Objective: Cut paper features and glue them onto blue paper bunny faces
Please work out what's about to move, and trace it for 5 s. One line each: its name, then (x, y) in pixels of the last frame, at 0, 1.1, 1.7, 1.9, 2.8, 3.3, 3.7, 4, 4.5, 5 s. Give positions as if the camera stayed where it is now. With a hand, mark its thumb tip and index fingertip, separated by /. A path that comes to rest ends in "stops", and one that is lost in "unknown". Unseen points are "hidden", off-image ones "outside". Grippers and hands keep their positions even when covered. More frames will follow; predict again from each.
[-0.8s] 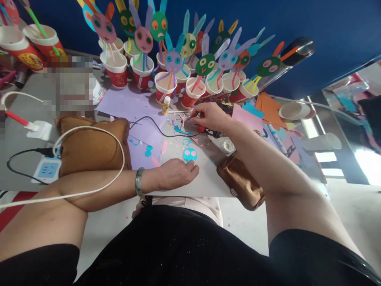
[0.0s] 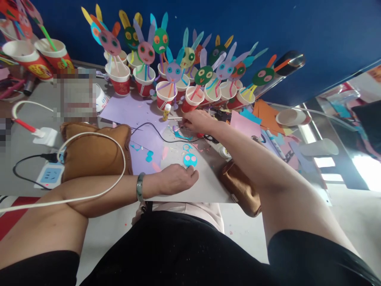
small heart-shaped pink paper piece: hidden hidden hidden hidden hidden (198, 120) (203, 147) (199, 152) (198, 149) (195, 153)
left hand: (185, 175)/(194, 173) (185, 175)/(191, 175) (186, 175)/(191, 174) (186, 175)/(191, 174) (186, 176)/(190, 176) (184, 175)/(190, 175) (202, 164)/(198, 159) (205, 153)/(196, 157) (200, 147)/(195, 155) (199, 148)/(192, 155)
right hand: (186, 123)/(184, 123) (190, 160)/(182, 157) (185, 122)/(183, 118) (185, 122)/(184, 119) (190, 117)/(194, 119) (195, 119)/(200, 125) (203, 146)/(209, 153) (196, 152)/(202, 159) (202, 149)/(202, 156) (194, 156)/(197, 160)

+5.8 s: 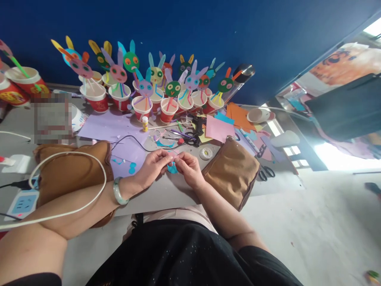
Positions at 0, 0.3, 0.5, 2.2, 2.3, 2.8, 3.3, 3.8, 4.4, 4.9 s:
purple-handled thread snips: (261, 152) (261, 152) (261, 152) hidden (247, 140) (197, 149) (185, 152) (184, 151) (198, 141) (245, 169)
small heart-shaped pink paper piece: (173, 156) (172, 157) (173, 160) (175, 162) (176, 163) (173, 153) (174, 154) (178, 156) (189, 154) (189, 154)
left hand: (174, 155)/(172, 159) (177, 156)/(171, 160) (179, 157)/(171, 162) (178, 162)/(174, 164) (179, 161)/(174, 163) (172, 153)/(168, 159) (172, 154)/(172, 159) (177, 155)/(172, 161) (182, 188)/(179, 191) (181, 192)/(177, 192)
right hand: (176, 157)/(178, 164) (174, 158)/(175, 164) (182, 168)/(181, 156) unknown

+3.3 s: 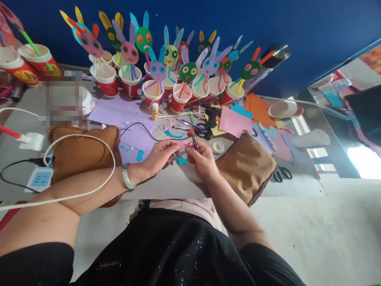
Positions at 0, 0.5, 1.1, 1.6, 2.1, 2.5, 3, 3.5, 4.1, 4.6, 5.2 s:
purple-handled thread snips: (195, 144) (193, 143) (209, 134) (264, 167) (222, 196) (233, 183) (357, 180) (356, 184) (251, 153) (226, 121) (249, 113)
brown zippered pouch: (247, 167) (247, 167) (247, 167) (247, 167) (247, 167) (246, 165) (289, 169) (295, 180) (260, 176) (247, 176) (247, 176)
small heart-shaped pink paper piece: (183, 146) (186, 148) (199, 147) stops
pink square paper sheet: (235, 122) (235, 122) (235, 122) (235, 122) (235, 122) (235, 122) (235, 122) (235, 122) (235, 122) (230, 116) (241, 106)
yellow paper sheet: hidden (218, 129) (218, 129) (218, 129) (218, 129) (218, 129) (218, 129) (218, 129) (218, 129) (218, 129) (235, 114)
left hand: (182, 145)/(181, 151) (187, 146)/(180, 153) (189, 180)/(186, 184) (187, 184)/(183, 184) (186, 176)/(186, 172) (184, 175)/(189, 169) (185, 176)/(187, 171) (185, 175)/(186, 172) (186, 174)/(184, 171) (182, 173)/(183, 173) (182, 172)/(182, 172)
right hand: (184, 147)/(188, 149) (184, 148)/(189, 152) (199, 137)/(197, 137) (254, 158)/(234, 161) (214, 180)/(217, 187) (221, 186)/(233, 185) (317, 166)/(341, 183) (317, 170)/(342, 189) (231, 155)/(247, 160) (230, 127)/(229, 125) (247, 117)/(251, 116)

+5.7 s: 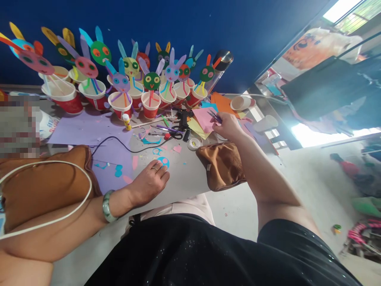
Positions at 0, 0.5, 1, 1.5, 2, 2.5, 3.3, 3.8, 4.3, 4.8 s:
purple-handled thread snips: (215, 118) (207, 110) (201, 108) (207, 106) (200, 106) (204, 108) (213, 110) (223, 109) (220, 116) (182, 146)
pink square paper sheet: (205, 118) (205, 111) (199, 110) (204, 108) (217, 110) (213, 110) (207, 110) (209, 112) stops
left hand: (165, 178)/(165, 177) (165, 177)/(165, 176) (165, 177)/(164, 176) (164, 177)/(164, 177) (164, 177)/(164, 177) (164, 178)/(163, 179) (164, 178)/(164, 179) (163, 178)/(165, 179) (166, 178)/(165, 176) (170, 163)/(168, 159)
right hand: (215, 126)/(212, 123) (205, 118)/(208, 115) (197, 115)/(199, 114) (205, 113)/(206, 111) (198, 115)/(199, 112) unknown

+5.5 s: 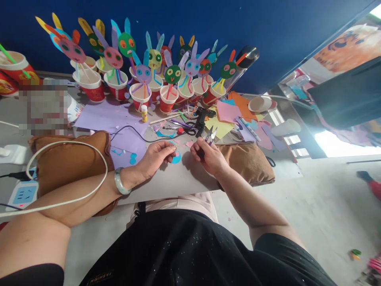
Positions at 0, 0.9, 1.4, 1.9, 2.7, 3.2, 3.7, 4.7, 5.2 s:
purple-handled thread snips: (208, 141) (216, 133) (260, 130) (242, 140) (249, 134) (188, 141) (188, 142) (203, 142) (199, 145)
left hand: (179, 147)/(174, 152) (183, 161)/(179, 162) (182, 177)/(179, 178) (180, 172)/(180, 165) (177, 173)/(178, 166) (180, 172)/(178, 166) (181, 173)/(180, 169) (179, 148)/(175, 151) (179, 148)/(175, 152)
right hand: (197, 135)/(199, 150) (206, 134)/(216, 139) (246, 127)/(239, 131) (233, 143)/(234, 149) (237, 139)/(235, 137) (186, 145)/(184, 145) (184, 145)/(184, 147) (190, 143)/(192, 149) (182, 147)/(184, 150)

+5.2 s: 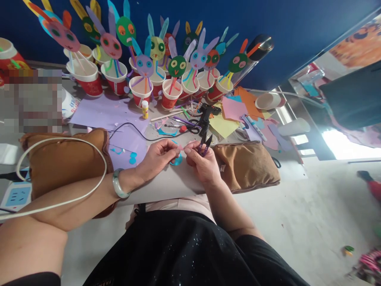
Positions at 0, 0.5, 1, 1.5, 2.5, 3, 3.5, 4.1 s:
purple-handled thread snips: (204, 146) (218, 144) (205, 146) (211, 147) (200, 150) (199, 152) (207, 149) (204, 148)
left hand: (182, 149)/(177, 152) (184, 150)/(177, 153) (183, 148)/(181, 153) (182, 152)/(182, 151) (184, 151)/(179, 154) (182, 151)/(178, 156) (186, 156)/(180, 163) (187, 158)/(180, 161)
right hand: (186, 148)/(187, 150) (198, 144)/(200, 148) (187, 148)/(190, 150) (191, 148)/(195, 151) (182, 153)/(184, 158) (181, 156)/(183, 159) (190, 151)/(193, 154) (187, 151)/(191, 153)

